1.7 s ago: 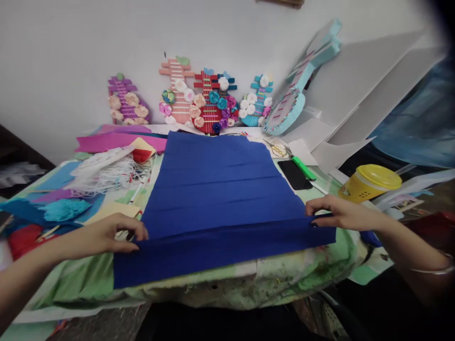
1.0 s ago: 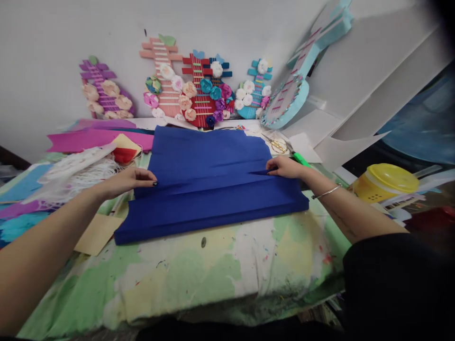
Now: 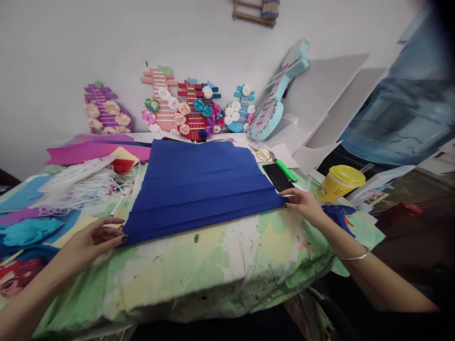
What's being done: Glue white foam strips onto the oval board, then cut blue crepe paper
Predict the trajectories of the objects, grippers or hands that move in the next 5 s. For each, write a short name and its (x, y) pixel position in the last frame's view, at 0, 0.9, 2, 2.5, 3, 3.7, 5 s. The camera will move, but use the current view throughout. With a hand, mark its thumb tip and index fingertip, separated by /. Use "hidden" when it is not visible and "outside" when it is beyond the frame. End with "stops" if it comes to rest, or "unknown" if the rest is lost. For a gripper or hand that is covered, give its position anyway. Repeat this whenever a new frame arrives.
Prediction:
blue crepe paper sheet: (203, 186) (205, 187) (205, 193) (206, 192) (204, 196) (208, 191) (205, 191)
right hand: (285, 204)/(281, 195) (279, 214)/(276, 211) (261, 240)/(250, 234) (217, 256)/(211, 234) (214, 260)/(209, 238) (219, 258)/(211, 242) (272, 234)/(264, 229)

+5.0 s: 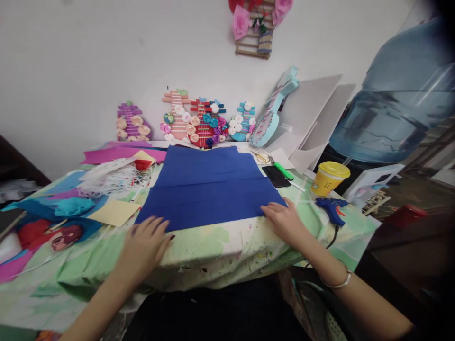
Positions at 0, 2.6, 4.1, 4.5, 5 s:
right hand: (267, 216)/(261, 213) (290, 214)/(291, 219) (262, 229)/(251, 221) (283, 227)/(272, 216) (294, 221)/(286, 211)

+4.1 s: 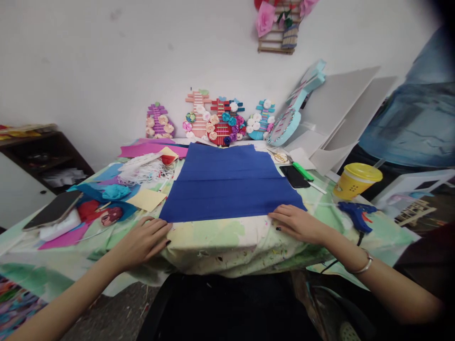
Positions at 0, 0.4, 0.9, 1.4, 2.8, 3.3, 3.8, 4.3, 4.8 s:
green utility knife: (302, 171) (302, 171) (302, 171) (302, 171) (302, 171) (302, 171) (302, 171) (298, 165) (308, 159)
left hand: (166, 240)/(174, 229) (155, 241)/(165, 231) (149, 242)/(157, 231) (206, 228)/(213, 220) (167, 238)/(172, 225) (157, 240)/(165, 227) (169, 210)/(172, 205) (224, 195)/(228, 182) (238, 213)/(238, 210)
right hand: (278, 227)/(267, 219) (301, 228)/(289, 216) (313, 223)/(305, 212) (266, 219)/(256, 214) (292, 223)/(287, 220) (310, 226)/(303, 220) (310, 205)/(305, 204) (297, 171)/(300, 169) (310, 165)/(307, 166)

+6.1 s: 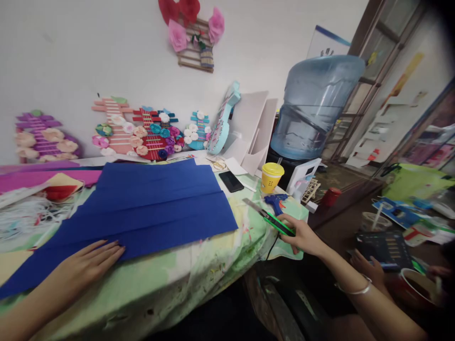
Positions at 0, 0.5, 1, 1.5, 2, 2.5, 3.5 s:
blue crepe paper sheet: (149, 207) (149, 207) (152, 199) (155, 193) (158, 191) (171, 209) (156, 204)
green utility knife: (276, 223) (268, 224) (268, 220) (267, 212) (265, 209) (260, 205) (258, 219)
left hand: (99, 265)/(128, 256) (180, 225)/(192, 218) (217, 192)/(224, 196) (218, 192)/(224, 193) (217, 189)/(217, 190) (217, 185)/(216, 184) (228, 214)/(236, 211)
right hand: (282, 236)/(274, 223) (276, 233)/(271, 225) (275, 230)/(271, 223) (273, 221)/(269, 215) (270, 217)/(265, 211) (267, 212)/(262, 205) (269, 219)/(259, 215)

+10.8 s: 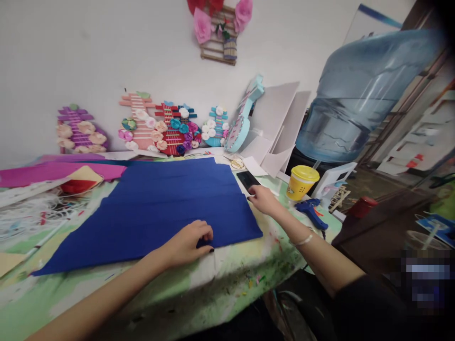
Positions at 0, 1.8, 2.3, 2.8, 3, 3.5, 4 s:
blue crepe paper sheet: (174, 207) (175, 215) (161, 228) (169, 232) (166, 234) (145, 214) (143, 205)
right hand: (250, 197)/(250, 193) (195, 168)/(193, 167) (189, 214)/(175, 218) (190, 204)/(184, 197) (186, 207)/(183, 204) (171, 184)/(168, 183) (197, 154)/(200, 147)

